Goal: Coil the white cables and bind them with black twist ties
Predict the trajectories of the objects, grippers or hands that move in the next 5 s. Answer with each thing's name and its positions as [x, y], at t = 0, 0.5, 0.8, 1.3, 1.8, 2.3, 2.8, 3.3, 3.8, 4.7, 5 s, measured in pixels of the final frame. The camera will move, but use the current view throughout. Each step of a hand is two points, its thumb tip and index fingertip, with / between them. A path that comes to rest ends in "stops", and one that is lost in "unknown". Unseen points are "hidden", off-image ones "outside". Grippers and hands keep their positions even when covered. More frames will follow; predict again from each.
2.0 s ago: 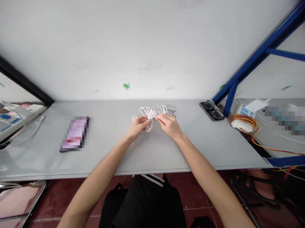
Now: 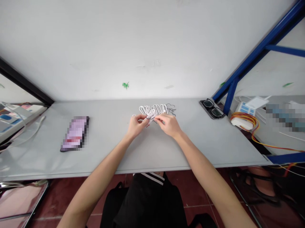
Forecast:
white cable: [150, 117] [152, 120] [144, 111] stops
white cable: hidden hidden hidden hidden [136, 117] [132, 114] [149, 117] [151, 119] [152, 116] [154, 118] [151, 119]
black twist tie: [152, 118] [163, 111] [178, 107] [175, 109] [173, 111] hidden hidden hidden hidden hidden hidden
left hand: [150, 120]/[149, 120] [152, 123]/[148, 123] [143, 115]/[141, 116] [146, 118]/[146, 119] [142, 119]/[139, 111] [135, 119]/[134, 116] [151, 122]/[148, 116] [153, 120]/[152, 120] [154, 121]/[151, 120] [153, 122]/[154, 119] [152, 120]/[154, 122]
right hand: [156, 119]/[155, 123] [163, 110]/[163, 114] [178, 105]/[177, 108] [178, 108]/[176, 110] [176, 111]/[176, 109] [170, 109]/[169, 108] [149, 121]/[150, 125] [154, 116]/[155, 120] [155, 118]/[158, 121] [156, 120]/[158, 122] [155, 118]/[156, 123]

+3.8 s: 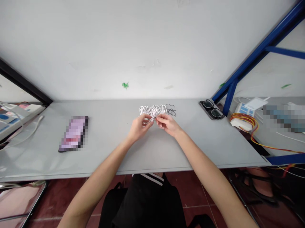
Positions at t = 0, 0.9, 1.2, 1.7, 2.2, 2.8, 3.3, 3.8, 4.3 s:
white cable: [152, 117] [154, 118] [150, 120] [152, 118] [152, 116] [152, 119] [136, 111] [138, 117] [137, 116]
black twist tie: [154, 118] [154, 119] [152, 118] [153, 119] [152, 117] [155, 116] [176, 106] [173, 110] hidden
left hand: [154, 121]/[151, 120] [153, 122]/[153, 119] [152, 120]/[154, 123] [153, 121]/[151, 119] [153, 120]/[150, 119] [152, 119]/[152, 121] [139, 115]/[138, 115] [144, 122]/[137, 119] [144, 122]/[137, 117]
right hand: [155, 118]/[157, 121] [156, 120]/[158, 122] [155, 118]/[156, 123] [155, 119]/[155, 120] [154, 117]/[156, 119] [156, 116]/[156, 119] [178, 106]/[176, 107] [175, 111]/[174, 109] [164, 118]/[162, 114]

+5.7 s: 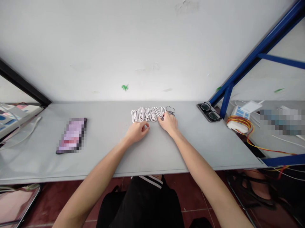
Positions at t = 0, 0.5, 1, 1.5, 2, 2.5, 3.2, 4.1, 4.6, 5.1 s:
white cable: [160, 112] [159, 112] [161, 110] [151, 112] [148, 118] [149, 119] [149, 121] [153, 124] [156, 122] [155, 127]
left hand: [148, 128]/[148, 129] [148, 129]/[148, 130] [149, 128]/[149, 129] [151, 118]/[149, 112] [148, 115]/[148, 114] [150, 117]/[149, 116] [151, 119]/[151, 119] [146, 121]/[145, 121] [142, 116]/[143, 120] [138, 120]/[136, 124]
right hand: [159, 118]/[163, 116] [162, 117]/[163, 118] [165, 115]/[164, 117] [156, 118]/[157, 123] [152, 120]/[152, 122] [152, 119]/[150, 117] [149, 121]/[148, 121] [161, 120]/[162, 120] [169, 113]/[170, 116] [170, 117]/[172, 120]

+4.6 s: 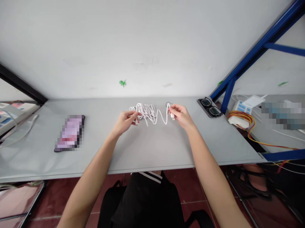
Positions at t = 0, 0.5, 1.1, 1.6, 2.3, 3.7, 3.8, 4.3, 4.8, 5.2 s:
white cable: [153, 118] [152, 123] [152, 125] [152, 123] [153, 121] [151, 124] [152, 122] [151, 130] [155, 128] [154, 126]
left hand: [140, 112]/[141, 116] [137, 117]/[134, 121] [133, 118]/[132, 122] [131, 115]/[130, 118] [129, 113]/[127, 117] [134, 116]/[138, 114] [137, 118]/[139, 114] [144, 117]/[142, 118] stops
right hand: [168, 108]/[169, 112] [169, 113]/[171, 116] [172, 116]/[173, 117] [173, 112]/[176, 115] [177, 109]/[180, 113] [170, 110]/[169, 111] [169, 112]/[168, 110] [161, 111]/[163, 114] stops

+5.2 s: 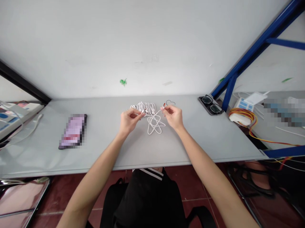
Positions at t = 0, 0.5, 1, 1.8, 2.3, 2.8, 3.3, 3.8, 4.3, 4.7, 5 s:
white cable: [155, 124] [156, 122] [155, 122] [155, 122] [155, 123] [156, 121] [153, 120] [152, 115] [153, 114] [155, 114] [155, 117]
left hand: [146, 114]/[141, 116] [145, 113]/[140, 115] [144, 112]/[139, 116] [143, 111]/[138, 114] [144, 112]/[137, 115] [143, 109]/[139, 112] [139, 111]/[138, 112] [130, 107]/[129, 106] [131, 104]/[126, 110] [116, 97]/[116, 107] [107, 95]/[111, 107]
right hand: [161, 108]/[163, 113] [162, 108]/[163, 112] [162, 108]/[163, 112] [161, 107]/[163, 111] [162, 108]/[162, 110] [164, 104]/[162, 103] [166, 108]/[163, 101] [174, 100]/[173, 103] [197, 90]/[190, 102] [209, 88]/[199, 100] [209, 89]/[201, 100]

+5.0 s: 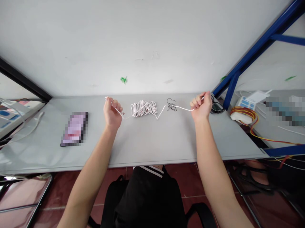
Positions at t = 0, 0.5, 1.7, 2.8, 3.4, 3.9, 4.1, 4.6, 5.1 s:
white cable: [155, 115] [155, 119] [157, 113] [157, 114] [151, 106] [163, 111] [165, 113] [156, 116] [151, 115]
left hand: [108, 92]/[112, 105] [103, 92]/[107, 104] [132, 112]/[130, 113] [141, 111]/[138, 119] [138, 106]/[135, 116] [146, 119]/[143, 120] [143, 114]/[140, 121] [145, 116]/[139, 117] [145, 108]/[150, 107]
right hand: [211, 87]/[202, 98] [208, 87]/[200, 98] [170, 103]/[172, 108] [169, 100]/[174, 105] [159, 112]/[166, 115] [170, 104]/[172, 105] [169, 101]/[173, 106] [154, 106]/[154, 106] [147, 108]/[148, 110]

